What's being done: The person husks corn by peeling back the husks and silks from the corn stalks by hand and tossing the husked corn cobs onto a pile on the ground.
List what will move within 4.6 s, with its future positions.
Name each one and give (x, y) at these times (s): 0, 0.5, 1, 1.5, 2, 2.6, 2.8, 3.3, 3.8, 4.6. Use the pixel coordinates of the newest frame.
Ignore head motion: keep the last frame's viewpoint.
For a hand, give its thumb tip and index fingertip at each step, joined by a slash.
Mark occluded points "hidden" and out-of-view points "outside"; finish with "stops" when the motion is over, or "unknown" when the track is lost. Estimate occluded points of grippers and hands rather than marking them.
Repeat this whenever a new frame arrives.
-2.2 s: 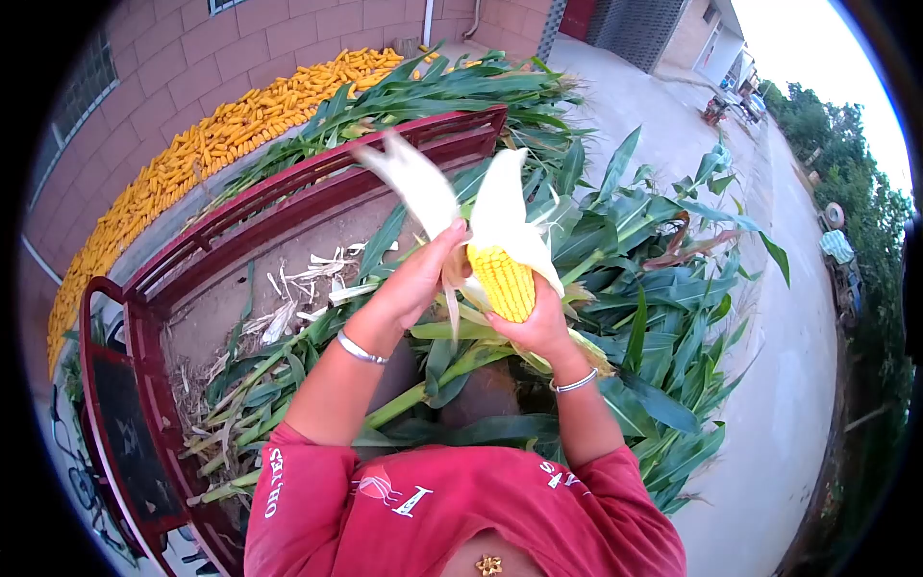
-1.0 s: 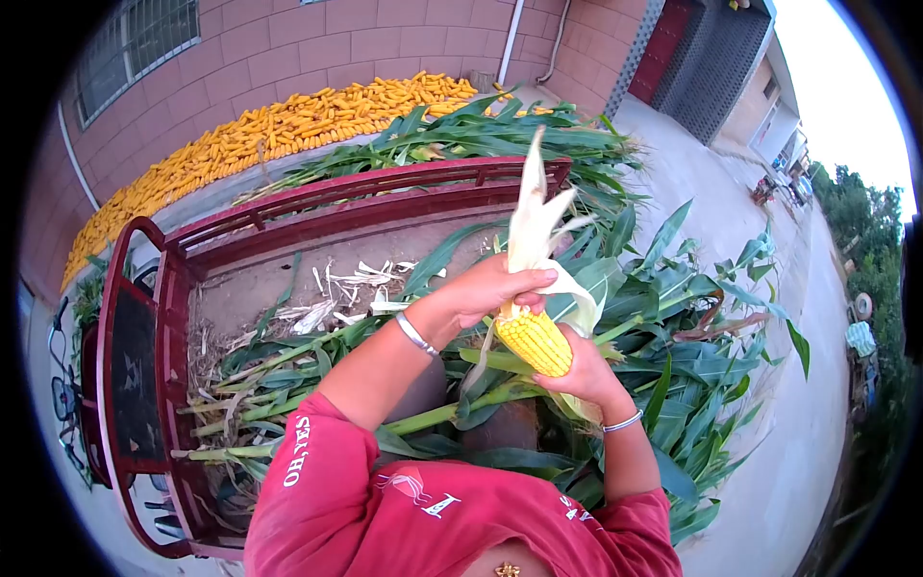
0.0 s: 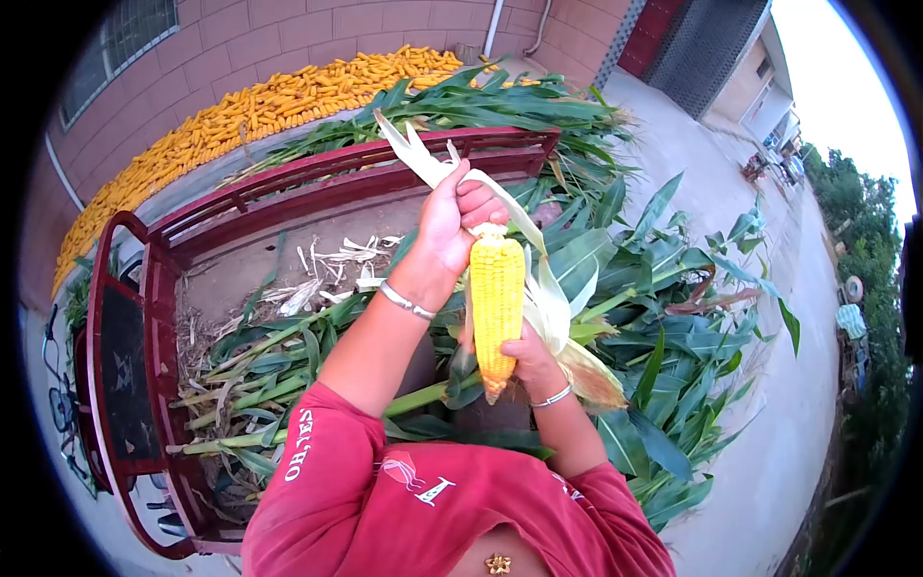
yellow corn cob: (496, 306) (486, 301) (475, 275) (386, 320) hidden hidden hidden hidden hidden hidden
bunch of pale corn husks: (436, 167) (356, 91) (287, 326) (287, 326) (287, 326) (287, 326) (287, 326) (287, 326) hidden hidden
leafy green corn stalk: (444, 389) (444, 389) (444, 389) (444, 389) (432, 358) (452, 294) (445, 284) (489, 275) stops
leafy green corn stalk: hidden (442, 254) (442, 254) (442, 254) (442, 254) (442, 254) (442, 254) (442, 254) (450, 239) (537, 240)
yellow corn ear with brown tip: hidden (517, 225) (517, 225) (517, 225) (517, 225) (517, 225) (517, 225) (517, 225) (518, 224) (618, 189)
left hand: (465, 159)/(458, 193) (394, 105)/(395, 137) (468, 337)/(449, 269) (342, 333)/(382, 310) (345, 397)/(358, 365) (358, 360)/(354, 349) (370, 321)/(369, 321) (370, 288)/(369, 285) (381, 262)/(374, 254) (383, 350)/(379, 334)
right hand: (499, 349)/(476, 303) (466, 324)/(481, 305) (483, 295)/(474, 280) (486, 385)/(483, 360) (478, 363)/(472, 339) (473, 316)/(465, 303) (471, 322)/(462, 306) (466, 319)/(460, 298) (468, 313)/(464, 294) (623, 211)/(605, 203)

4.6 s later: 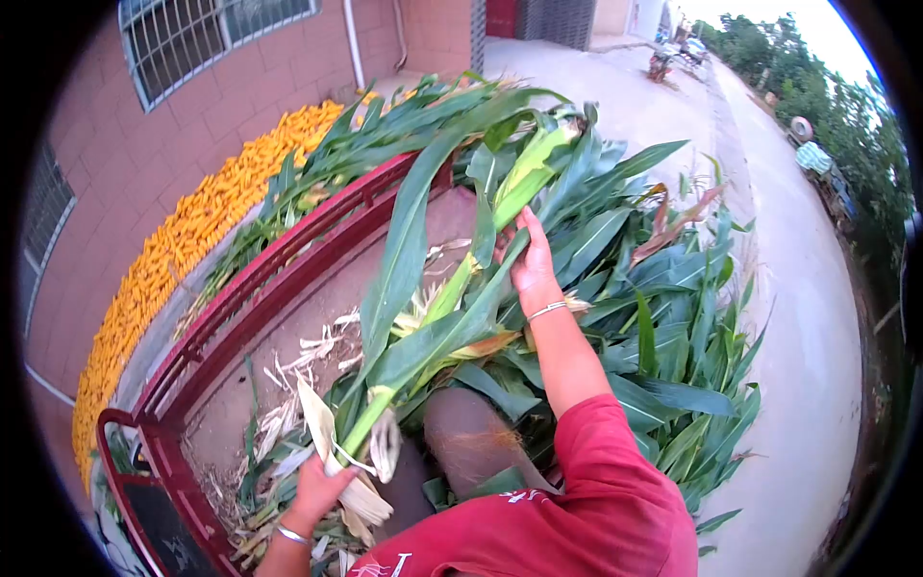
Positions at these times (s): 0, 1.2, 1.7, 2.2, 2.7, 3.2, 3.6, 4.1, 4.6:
leafy green corn stalk: (461, 277) (507, 338) (498, 343) (508, 332) (498, 351) (497, 361) (484, 378) (505, 333) (483, 363)
yellow corn ear with brown tip: (529, 167) (543, 227) (549, 218) (560, 223) (543, 228) (547, 257) (567, 257) (564, 256) (535, 289)
left hand: (358, 471)/(349, 454) (756, 185)/(718, 170) (689, 169)/(676, 167) (682, 175)/(674, 184) (587, 173)/(600, 190) (509, 397)/(500, 405) (366, 482)/(365, 474) (555, 360)/(552, 354) (518, 441)/(512, 442)
right hand: (530, 210)/(509, 208) (530, 385)/(532, 353) (563, 425)/(543, 440) (754, 244)/(759, 210) (639, 200)/(630, 191) (655, 224)/(644, 223) (649, 221)/(639, 218) (627, 247)/(625, 228) (577, 282)/(611, 261)

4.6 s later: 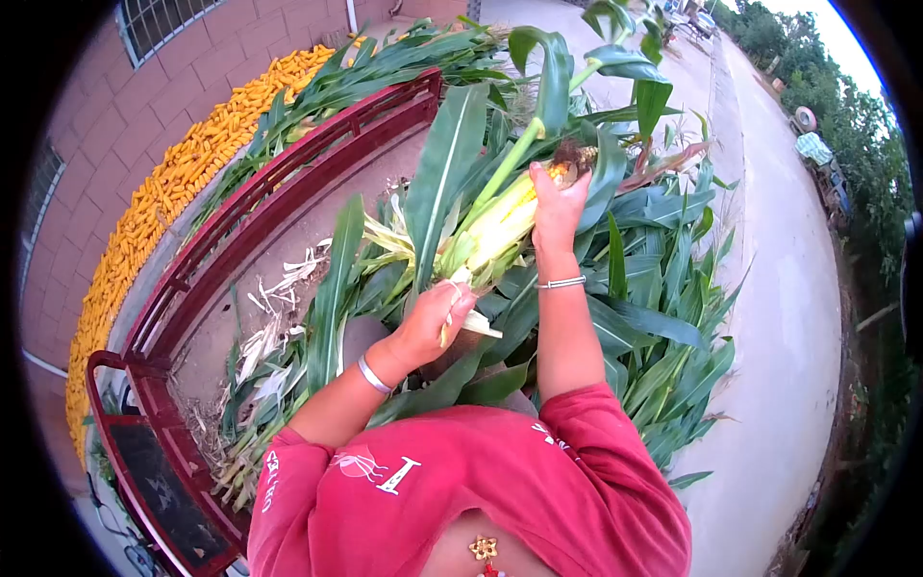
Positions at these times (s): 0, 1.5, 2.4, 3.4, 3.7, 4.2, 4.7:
leafy green corn stalk: (454, 267) (466, 280) (453, 303) (452, 306) (458, 302) (446, 296) (452, 295)
yellow corn ear with brown tip: (512, 213) (530, 202) (545, 219) (543, 210) (540, 207) (525, 187) (453, 196)
bunch of pale corn husks: hidden hidden hidden (460, 278) (458, 264) (470, 244) (468, 289)
left hand: (474, 302)/(469, 307) (552, 143)/(560, 157) (517, 129)/(521, 157) (361, 257)/(360, 287) (364, 247)/(369, 269) (510, 171)/(483, 131) (466, 132)/(456, 140)
right hand: (535, 166)/(571, 158) (555, 179)/(584, 153) (580, 183)/(593, 178) (634, 191)/(599, 157) (617, 187)/(594, 166) (582, 190)/(581, 190) (502, 311)/(489, 328)

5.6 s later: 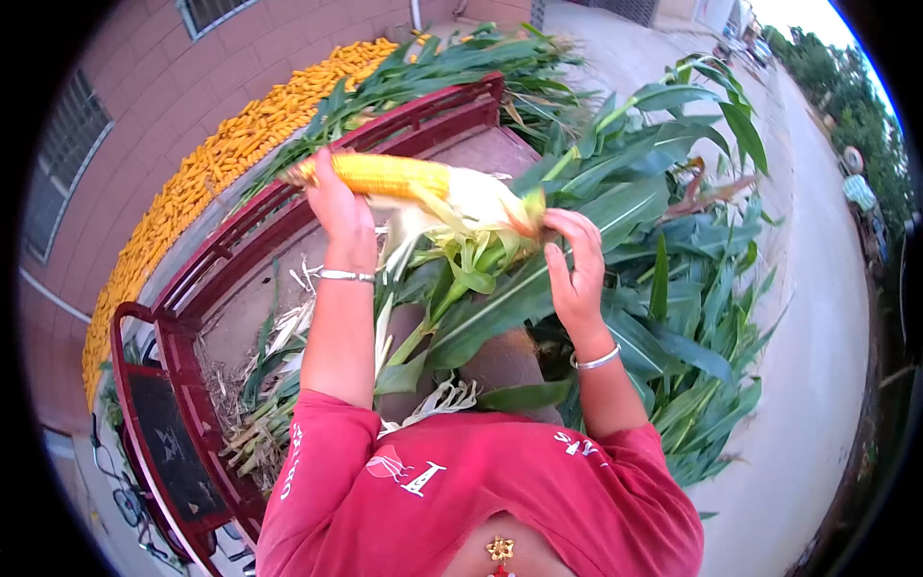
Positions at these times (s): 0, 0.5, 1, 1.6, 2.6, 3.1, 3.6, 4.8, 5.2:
leafy green corn stalk: (469, 281) (458, 280) (420, 216) (432, 275) (445, 268) stops
yellow corn ear with brown tip: (375, 176) (347, 216) (226, 282) (279, 284) (432, 308) (409, 326) (379, 290) (355, 291) (334, 285)
bunch of pale corn husks: (479, 202) (412, 244) (344, 266) (296, 279) (418, 254) (391, 281) (299, 211) (309, 223) (297, 180)
left hand: (325, 152)/(330, 152) (355, 192)/(341, 185) (250, 259)/(225, 254) (294, 266)/(275, 264) (363, 277)/(323, 217) (367, 271)/(370, 256) (292, 197)/(302, 216) (305, 241)/(317, 247) (267, 218)/(283, 240)
right hand: (549, 242)/(552, 224) (444, 332)/(420, 323) (427, 236)/(400, 231) (436, 303)/(421, 296) (394, 278)/(387, 262) (404, 343)/(394, 331) (382, 283)/(362, 293) (379, 321)/(379, 279) (370, 321)/(357, 277)

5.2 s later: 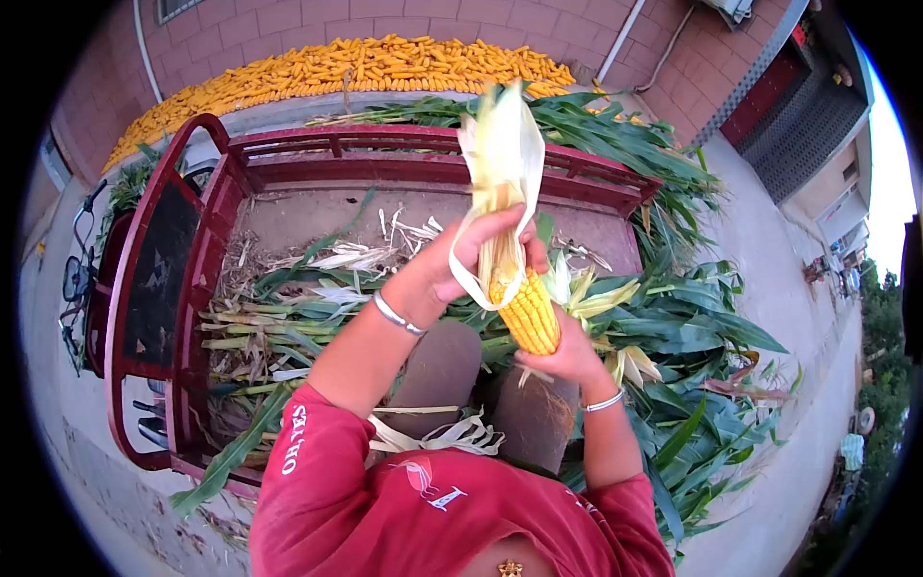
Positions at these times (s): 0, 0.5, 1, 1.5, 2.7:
yellow corn ear with brown tip: (525, 309) (504, 293) (522, 313) (553, 360) hidden
bunch of pale corn husks: (500, 162) (455, 155) (370, 335) stops
left hand: (523, 204)/(525, 239) (489, 159)/(491, 192) (492, 333)/(479, 283) (519, 375)/(556, 340) (332, 382)/(338, 387)
right hand: (518, 355)/(527, 306) (481, 308)/(487, 297) (527, 325)/(515, 316) (647, 383)/(643, 380) (592, 359)/(582, 351)

